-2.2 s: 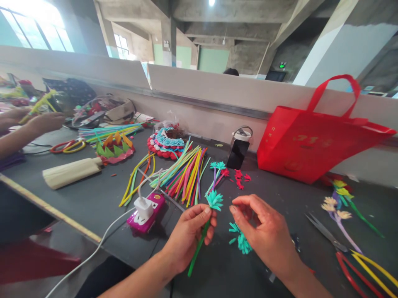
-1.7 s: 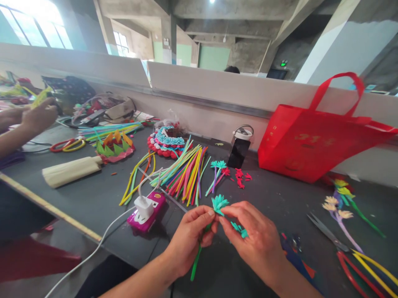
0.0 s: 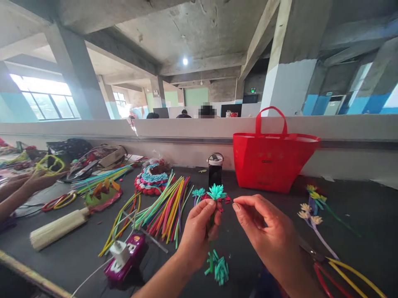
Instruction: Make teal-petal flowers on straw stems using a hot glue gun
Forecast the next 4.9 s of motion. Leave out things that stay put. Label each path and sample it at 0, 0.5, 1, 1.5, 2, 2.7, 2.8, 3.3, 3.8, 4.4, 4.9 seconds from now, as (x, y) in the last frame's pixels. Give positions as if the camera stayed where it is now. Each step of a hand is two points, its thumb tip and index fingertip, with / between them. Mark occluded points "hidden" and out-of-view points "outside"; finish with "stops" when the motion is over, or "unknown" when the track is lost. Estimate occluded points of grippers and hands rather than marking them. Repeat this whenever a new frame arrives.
teal flower with green stem: (215, 204) (232, 193) (230, 190) (231, 191) (232, 192) (233, 192) (233, 193) (227, 191) (226, 191) (231, 192) (233, 193)
left hand: (217, 201)/(219, 209) (232, 191)/(233, 203) (230, 191)/(231, 201) (233, 194)/(234, 201) (231, 196)/(233, 202) (232, 198)/(235, 204) (232, 198)/(235, 203) (227, 189)/(233, 197) (226, 190)/(228, 198) (230, 195)/(232, 197) (232, 200)/(236, 200)
right hand: (239, 207)/(236, 208) (250, 196)/(247, 196) (240, 195)/(237, 193) (240, 195)/(236, 195) (238, 197)/(234, 198) (237, 197)/(234, 195) (238, 197)/(234, 196) (248, 192)/(246, 192) (241, 193)/(238, 195) (240, 197)/(239, 191) (240, 195)/(238, 197)

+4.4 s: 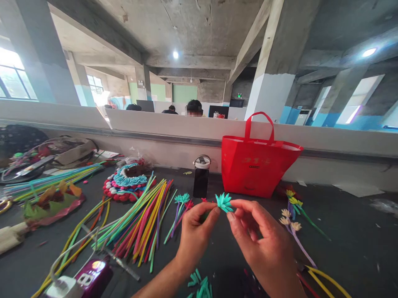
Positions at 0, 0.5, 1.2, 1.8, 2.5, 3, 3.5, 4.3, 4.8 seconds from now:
teal flower with green stem: (222, 207) (224, 209) (201, 212) (146, 289) (194, 261) (175, 204) (172, 205) (171, 202) (170, 209)
left hand: (221, 210)/(222, 212) (222, 217)/(227, 217) (204, 207)/(209, 216) (150, 286)/(157, 294) (193, 280)/(197, 276) (178, 203)/(176, 201) (181, 212)/(176, 209) (176, 212)/(173, 206) (176, 223)/(177, 214)
right hand: (234, 216)/(232, 208) (234, 213)/(231, 215) (258, 213)/(256, 213) (194, 292)/(191, 294) outside outside outside outside outside

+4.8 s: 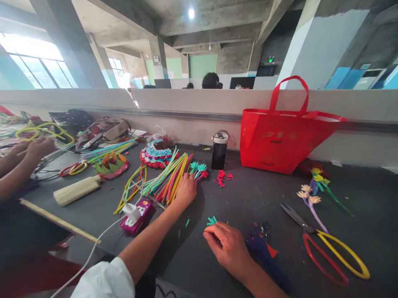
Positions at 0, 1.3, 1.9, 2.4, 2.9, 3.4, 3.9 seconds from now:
left hand: (195, 183)/(196, 178) (170, 191)/(171, 194) (171, 191)/(172, 191) (168, 187)/(171, 189) (170, 178)/(173, 180) unknown
right hand: (206, 234)/(205, 239) (198, 243)/(201, 246) (199, 246)/(201, 249) (199, 247)/(202, 250) (199, 245)/(201, 248) (197, 248)/(200, 250) (197, 248)/(199, 251)

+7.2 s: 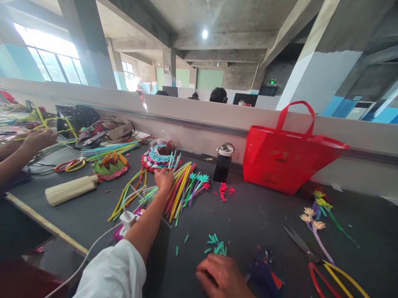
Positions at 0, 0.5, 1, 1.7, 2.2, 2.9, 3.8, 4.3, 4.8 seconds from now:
light blue pipe cleaner: (175, 166) (175, 164) (175, 167) (176, 162) (197, 153) (233, 212) (200, 219) (189, 221) (182, 234)
light blue pipe cleaner: (171, 165) (173, 161) (173, 166) (169, 174) (170, 172) (171, 168) stops
left hand: (170, 171)/(166, 168) (174, 166)/(170, 164) (176, 173)/(173, 170) (178, 175)/(174, 171) unknown
right hand: (198, 272)/(200, 276) (198, 272)/(199, 278) (195, 273)/(199, 278) (173, 170)/(167, 164) (216, 149)/(217, 147) (266, 211)/(257, 208) (209, 226)/(205, 228) (208, 214)/(200, 205) (202, 221)/(194, 218)

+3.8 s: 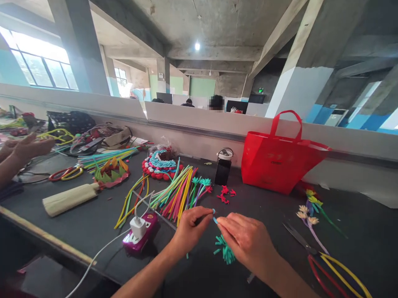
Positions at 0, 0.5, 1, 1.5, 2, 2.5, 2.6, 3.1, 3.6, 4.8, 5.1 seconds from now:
light blue pipe cleaner: (213, 218) (201, 221) (196, 234) (192, 238) (190, 240) (190, 242) (190, 243) (193, 240) (199, 233) (190, 245) (192, 245)
left hand: (214, 216)/(216, 216) (207, 217)/(206, 222) (208, 221)/(207, 227) (207, 219)/(206, 223) (208, 219)/(206, 233) (209, 218)/(208, 233) (209, 218)/(207, 232) (209, 219)/(207, 234) (210, 226)/(206, 239) (205, 227)/(201, 233) (205, 228)/(200, 233)
right hand: (223, 223)/(218, 226) (218, 214)/(210, 206) (214, 220)/(205, 218) (212, 221)/(205, 224) (213, 224)/(207, 228) (212, 223)/(208, 227) (212, 222)/(208, 227) (213, 225)/(205, 227) (212, 227)/(211, 234) (212, 225)/(212, 231) (212, 226)/(212, 231)

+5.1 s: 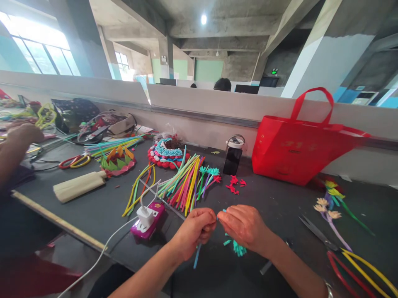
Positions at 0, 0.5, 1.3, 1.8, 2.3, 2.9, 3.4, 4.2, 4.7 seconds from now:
light blue pipe cleaner: (201, 238) (199, 229) (201, 230) (215, 218) (209, 221) (205, 219) (215, 215) (222, 217) (215, 212)
left hand: (216, 220)/(209, 225) (218, 216)/(216, 222) (215, 215)/(214, 221) (215, 221)/(217, 228) (216, 210)/(215, 216) (216, 224)/(219, 233) (213, 215)/(215, 221) (221, 220)/(222, 227) (211, 212)/(215, 216)
right hand: (222, 218)/(223, 223) (225, 215)/(221, 214) (219, 213)/(218, 220) (223, 218)/(225, 229) (220, 212)/(218, 219) (223, 215)/(223, 222) (219, 219)/(222, 230) (222, 209)/(222, 215) (218, 219)/(218, 227)

